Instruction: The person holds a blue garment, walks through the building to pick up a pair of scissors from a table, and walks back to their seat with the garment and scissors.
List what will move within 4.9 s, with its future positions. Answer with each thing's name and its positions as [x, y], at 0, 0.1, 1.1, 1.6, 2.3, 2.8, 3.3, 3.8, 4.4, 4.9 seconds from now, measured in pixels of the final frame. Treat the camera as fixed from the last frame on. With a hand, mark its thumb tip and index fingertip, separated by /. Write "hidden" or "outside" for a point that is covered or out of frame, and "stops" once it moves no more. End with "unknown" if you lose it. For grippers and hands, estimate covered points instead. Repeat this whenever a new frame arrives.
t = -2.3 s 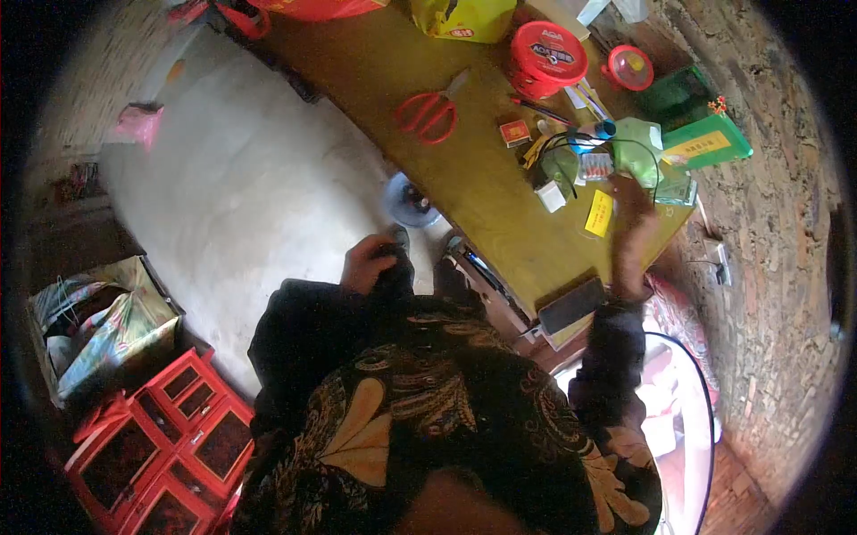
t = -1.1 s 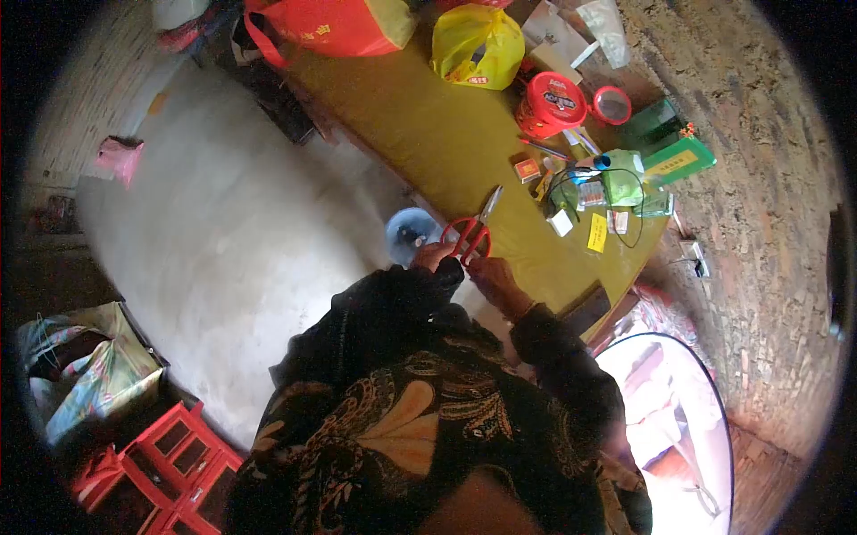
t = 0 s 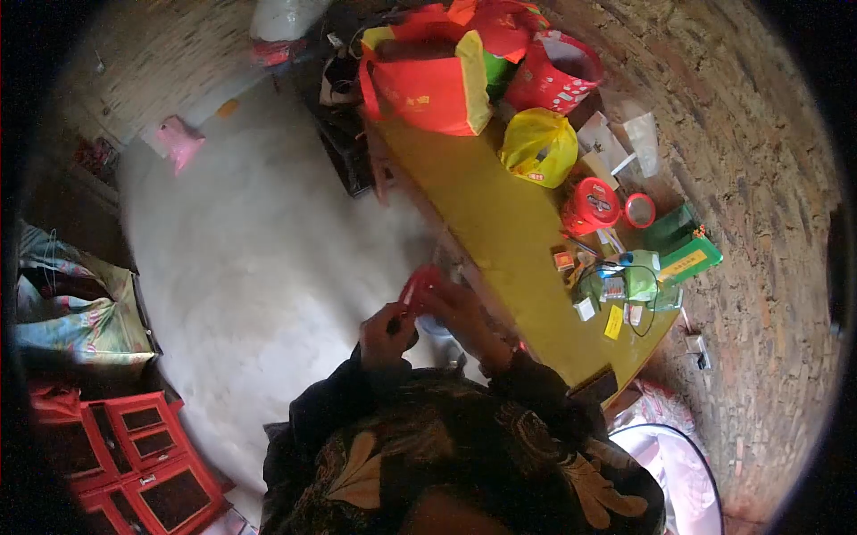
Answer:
red-handled scissors: [423, 280] [357, 264] [293, 187] [143, 150] [139, 145] [103, 151] [89, 158] [103, 140] [93, 130] [101, 110]
navy blue garment: [345, 385] [302, 382] [196, 286] [160, 241] [114, 219] [100, 203] [85, 200] [84, 172] [88, 156] [94, 135]
left hand: [413, 318]/[410, 310] [365, 315]/[363, 307] [214, 233]/[215, 227] [165, 211]/[172, 211] [119, 196]/[122, 197] [100, 195]/[102, 197] [86, 193]/[88, 194] [85, 166]/[87, 167] [89, 151]/[90, 153] [97, 129]/[98, 130]
right hand: [424, 298]/[418, 289] [366, 294]/[365, 285] [294, 178]/[288, 191] [150, 148]/[149, 160] [142, 141]/[141, 149] [106, 154]/[106, 157] [93, 156]/[91, 163] [103, 144]/[105, 146] [95, 131]/[95, 135] [104, 109]/[103, 111]

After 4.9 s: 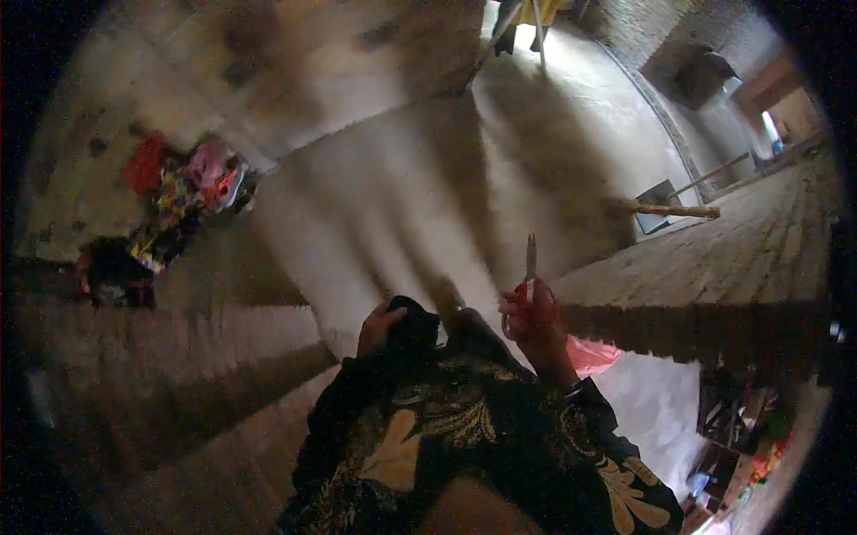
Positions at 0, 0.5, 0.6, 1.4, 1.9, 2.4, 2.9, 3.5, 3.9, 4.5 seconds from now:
red-handled scissors: [530, 290] [536, 104] [528, 80] [632, 109] [656, 88] [657, 54] [692, 79] [727, 82] [730, 78] [742, 97]
navy blue garment: [399, 350] [420, 168] [423, 143] [546, 74] [587, 55] [613, 45] [647, 37] [696, 57] [707, 64] [719, 71]
left hand: [400, 308]/[403, 306] [420, 139]/[422, 141] [422, 115]/[427, 119] [563, 65]/[563, 69] [602, 57]/[603, 60] [626, 51]/[627, 54] [667, 55]/[667, 56] [705, 67]/[705, 68] [715, 75]/[715, 76] [728, 84]/[728, 86]
right hand: [541, 282]/[521, 281] [548, 98]/[530, 98] [538, 77]/[522, 80] [640, 106]/[624, 103] [666, 92]/[649, 85] [666, 58]/[655, 54] [697, 83]/[689, 76] [730, 84]/[724, 81] [733, 80]/[725, 75] [745, 99]/[739, 96]

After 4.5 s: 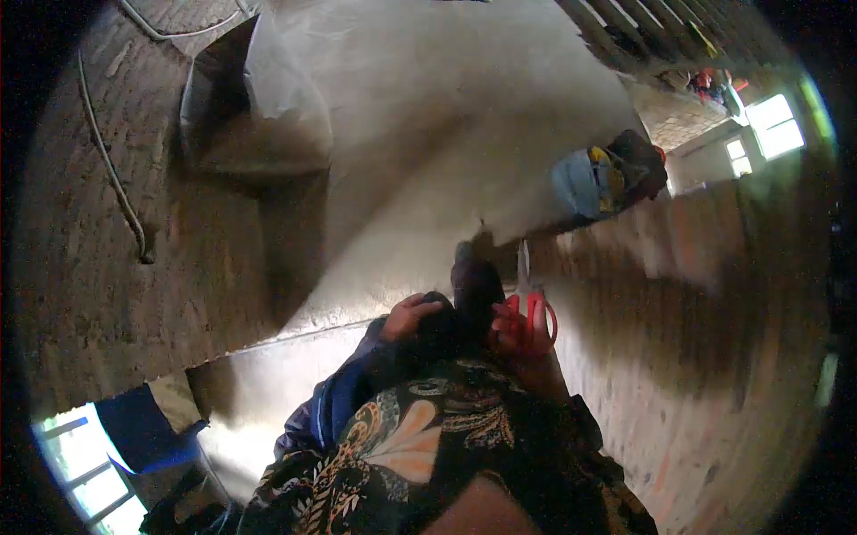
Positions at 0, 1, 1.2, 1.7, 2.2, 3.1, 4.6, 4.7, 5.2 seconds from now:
red-handled scissors: [524, 302] [481, 8] outside outside outside outside outside outside outside
navy blue garment: [382, 364] [408, 42] [372, 25] outside outside outside outside outside outside
left hand: [436, 307]/[441, 303] [433, 18]/[433, 25] [398, 3]/[401, 7] outside outside outside outside outside outside
right hand: [539, 299]/[508, 299] [476, 12]/[466, 17] outside outside outside outside outside outside outside

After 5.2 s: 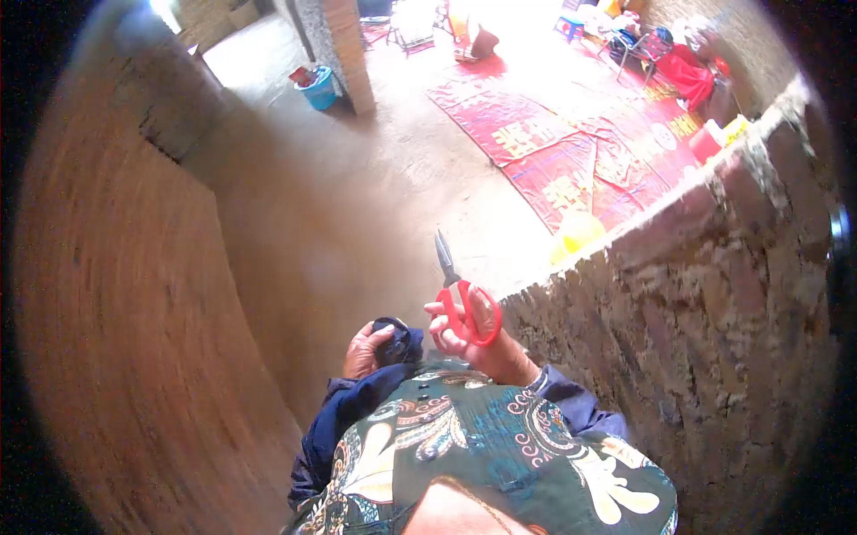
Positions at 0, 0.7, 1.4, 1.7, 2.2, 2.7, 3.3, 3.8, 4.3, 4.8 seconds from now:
red-handled scissors: [458, 289] [476, 54] outside outside outside outside outside outside outside outside
navy blue garment: [367, 391] [365, 90] outside outside outside outside outside outside outside outside
left hand: [398, 301]/[401, 295] [423, 68]/[429, 72] outside/[516, 3] outside/[534, 2] outside outside outside outside outside outside
right hand: [457, 287]/[444, 272] [495, 53]/[456, 58] outside outside outside outside outside outside outside outside

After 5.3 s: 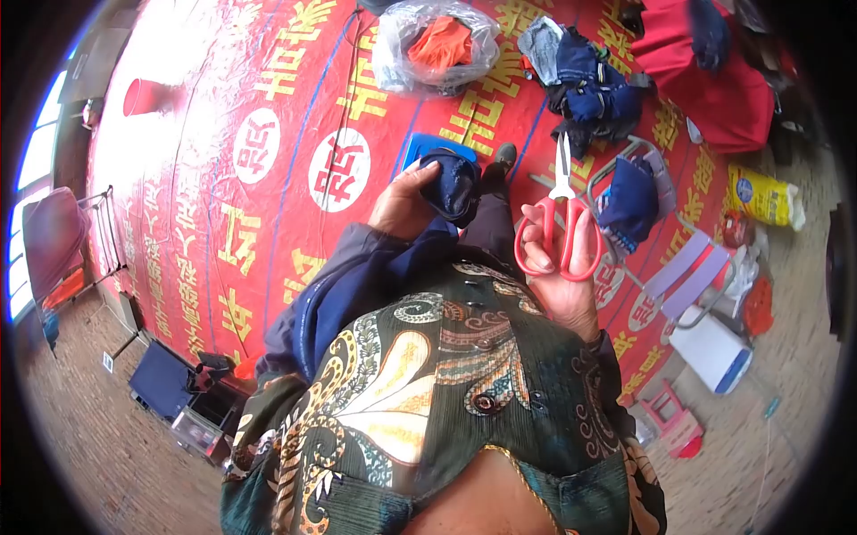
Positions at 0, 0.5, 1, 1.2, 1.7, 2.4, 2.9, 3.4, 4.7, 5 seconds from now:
red-handled scissors: [560, 209] [642, 72] [616, 51] [588, 50] [554, 76] [531, 103] [532, 138] [524, 182] [514, 185] [514, 183]
navy blue garment: [370, 278] [540, 118] [528, 61] [502, 65] [488, 99] [479, 123] [465, 154] [452, 181] stops
left hand: [433, 161]/[456, 160] [568, 48]/[577, 52] [569, 46]/[570, 45] [550, 53]/[550, 47] [523, 80]/[525, 81] [508, 105]/[511, 106] [507, 133]/[513, 132] [505, 153]/[511, 148] stops
right hand: [595, 212]/[547, 202] [660, 75]/[624, 81] [632, 53]/[595, 53] [604, 52]/[569, 52] [564, 73]/[539, 83] [541, 102]/[519, 109] [543, 143]/[520, 138] [536, 192]/[507, 184] [529, 192]/[496, 191] [531, 189]/[496, 190]

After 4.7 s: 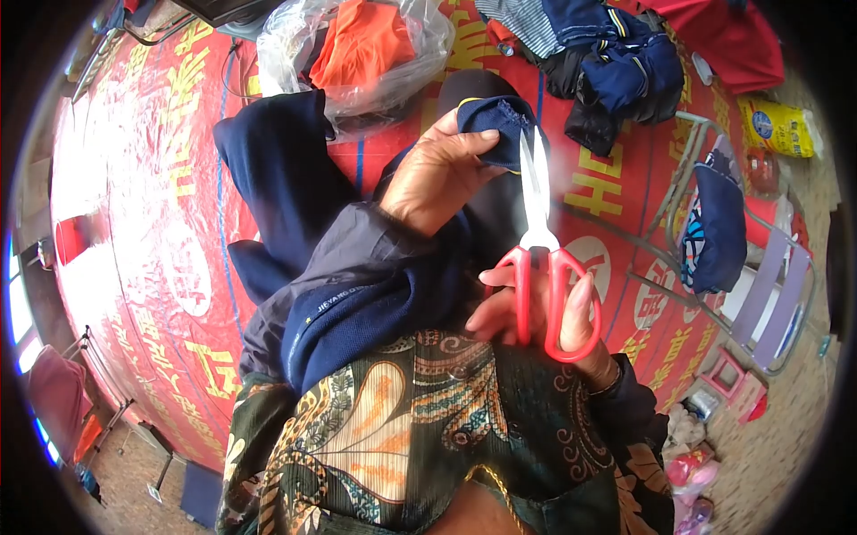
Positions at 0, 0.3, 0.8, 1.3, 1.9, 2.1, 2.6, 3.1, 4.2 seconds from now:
red-handled scissors: [540, 246] [537, 238] [538, 234] [541, 236] [535, 241] [536, 240] [534, 236] [529, 233] [526, 231]
navy blue garment: [345, 292] [348, 287] [351, 283] [355, 282] [353, 279] [352, 280] [355, 275] stops
left hand: [492, 134]/[504, 109] [494, 130]/[503, 108] [499, 137]/[507, 114] [505, 141]/[516, 123] [510, 133]/[522, 123] [513, 137]/[525, 123] [511, 143]/[517, 124] [515, 149]/[524, 138] [490, 148]/[498, 142]
right hand: [601, 267]/[486, 275] [605, 257]/[484, 268] [594, 250]/[485, 260] [590, 260]/[488, 260] [585, 267]/[485, 265] [585, 265]/[484, 263] [583, 260]/[483, 259] [568, 267]/[484, 247] [567, 250]/[492, 260]

